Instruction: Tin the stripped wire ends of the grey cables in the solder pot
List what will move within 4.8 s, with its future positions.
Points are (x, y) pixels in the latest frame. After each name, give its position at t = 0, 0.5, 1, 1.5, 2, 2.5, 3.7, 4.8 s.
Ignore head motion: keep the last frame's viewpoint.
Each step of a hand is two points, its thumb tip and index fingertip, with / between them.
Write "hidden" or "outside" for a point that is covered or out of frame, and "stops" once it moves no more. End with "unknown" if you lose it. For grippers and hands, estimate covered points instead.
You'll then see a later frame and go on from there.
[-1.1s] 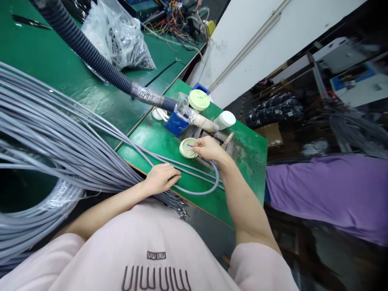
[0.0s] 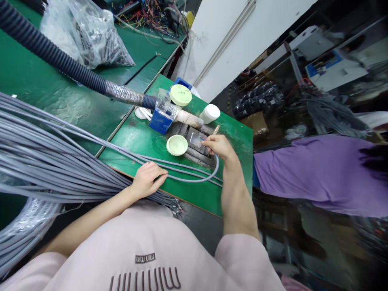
grey cable with stripped wire ends: (190, 180) (190, 214) (202, 217) (200, 215) (198, 214) (197, 217) stops
left hand: (166, 176)/(168, 175) (173, 178)/(174, 169) (185, 177)/(181, 169) (183, 176)/(177, 176) (183, 176)/(176, 178) (181, 175)/(180, 178) (180, 173)/(177, 176) (179, 172)/(174, 174)
right hand: (200, 143)/(207, 146) (189, 175)/(187, 163) (180, 182)/(177, 161) (180, 179)/(176, 162) (182, 175)/(179, 160) (183, 174)/(179, 170) (182, 173)/(184, 179) (178, 174)/(180, 184)

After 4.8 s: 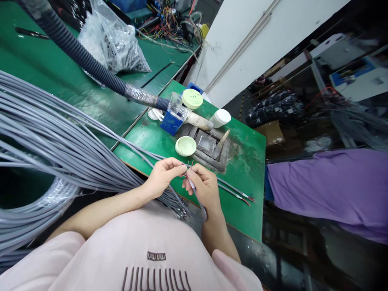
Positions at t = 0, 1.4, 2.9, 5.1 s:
grey cable with stripped wire ends: (204, 213) (205, 212) (187, 197) (183, 184)
left hand: (188, 167)/(183, 169) (179, 164)/(182, 170) (190, 165)/(188, 168) outside
right hand: (187, 169)/(188, 180) (188, 171)/(189, 180) (190, 172)/(191, 168) (187, 145)/(188, 150)

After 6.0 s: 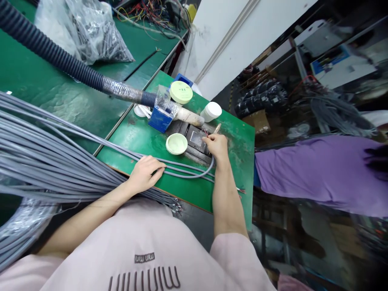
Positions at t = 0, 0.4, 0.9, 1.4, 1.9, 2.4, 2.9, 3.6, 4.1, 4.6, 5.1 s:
grey cable with stripped wire ends: (185, 176) (186, 178) (184, 198) (197, 215) hidden hidden hidden hidden hidden hidden hidden
grey cable with stripped wire ends: (185, 171) (185, 171) (185, 171) (185, 171) (185, 171) (191, 210) (172, 192) (173, 189) (172, 190) (173, 189) (175, 186)
right hand: (204, 138)/(208, 144) (206, 139)/(209, 146) (211, 158)/(211, 166) (234, 180)/(226, 190) (211, 220)/(204, 224) (231, 197)/(218, 192) (172, 198)/(171, 207) (171, 194)/(165, 194) (169, 194)/(165, 195) (171, 194)/(164, 192) (176, 191)/(170, 180)

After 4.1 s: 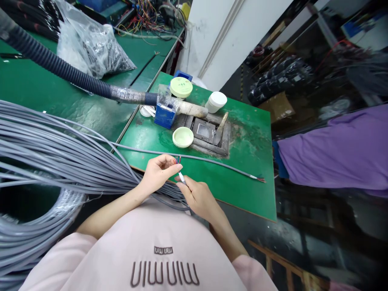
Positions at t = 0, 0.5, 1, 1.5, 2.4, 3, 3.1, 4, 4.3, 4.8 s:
grey cable with stripped wire ends: (185, 184) (185, 184) (188, 180) (189, 182) (190, 190) (194, 177) (194, 175) (197, 183) (195, 186) (197, 182)
left hand: (182, 166)/(174, 167) (179, 165)/(175, 167) (179, 173)/(177, 173) (180, 169)/(177, 170) (168, 160)/(170, 153) (160, 160)/(164, 158) stops
right hand: (179, 183)/(176, 185) (180, 182)/(174, 182) (184, 179)/(178, 171) (182, 177)/(178, 165) (184, 141)/(180, 139) (211, 130)/(207, 126) (210, 131)/(207, 128) (203, 132)/(197, 128) (186, 138)/(182, 137) (202, 130)/(197, 127)

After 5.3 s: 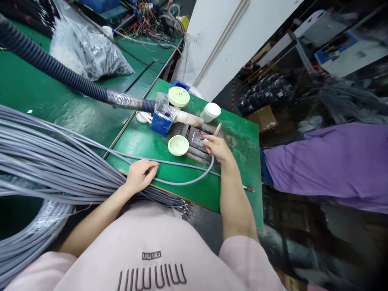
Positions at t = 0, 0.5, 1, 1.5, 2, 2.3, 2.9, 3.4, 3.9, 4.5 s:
grey cable with stripped wire ends: (188, 183) (191, 191) (179, 217) (178, 220) (176, 217) (176, 214) (176, 209) stops
left hand: (156, 168)/(159, 166) (157, 167)/(159, 166) (175, 174)/(174, 169) (178, 187)/(169, 156) (176, 186)/(176, 162) (176, 181)/(177, 170) (180, 181)/(181, 168) (182, 182)/(178, 163) (180, 179)/(177, 160) (175, 172)/(172, 155)
right hand: (202, 142)/(199, 139) (202, 146)/(199, 140) (174, 178)/(178, 154) (181, 176)/(176, 172) (181, 175)/(179, 176) (195, 180)/(194, 173) (182, 170)/(181, 172) (174, 166)/(178, 167) (181, 166)/(181, 171) (185, 183)/(173, 181)

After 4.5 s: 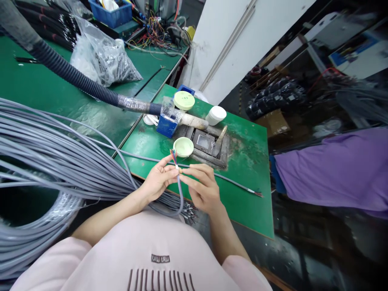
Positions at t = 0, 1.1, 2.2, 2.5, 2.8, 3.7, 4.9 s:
grey cable with stripped wire ends: (181, 206) (186, 183) (180, 165) (181, 148) (182, 144) (179, 225) (182, 198)
left hand: (179, 171)/(177, 155) (174, 194)/(167, 196) (173, 188)/(167, 191) (174, 188)/(167, 191) (174, 188)/(167, 191) (186, 171)/(184, 184) (181, 178)/(174, 184)
right hand: (189, 182)/(177, 179) (203, 138)/(199, 138) (198, 125)/(198, 131) (218, 122)/(217, 128) (216, 124)/(215, 128) (193, 191)/(181, 189) (180, 197)/(187, 211)

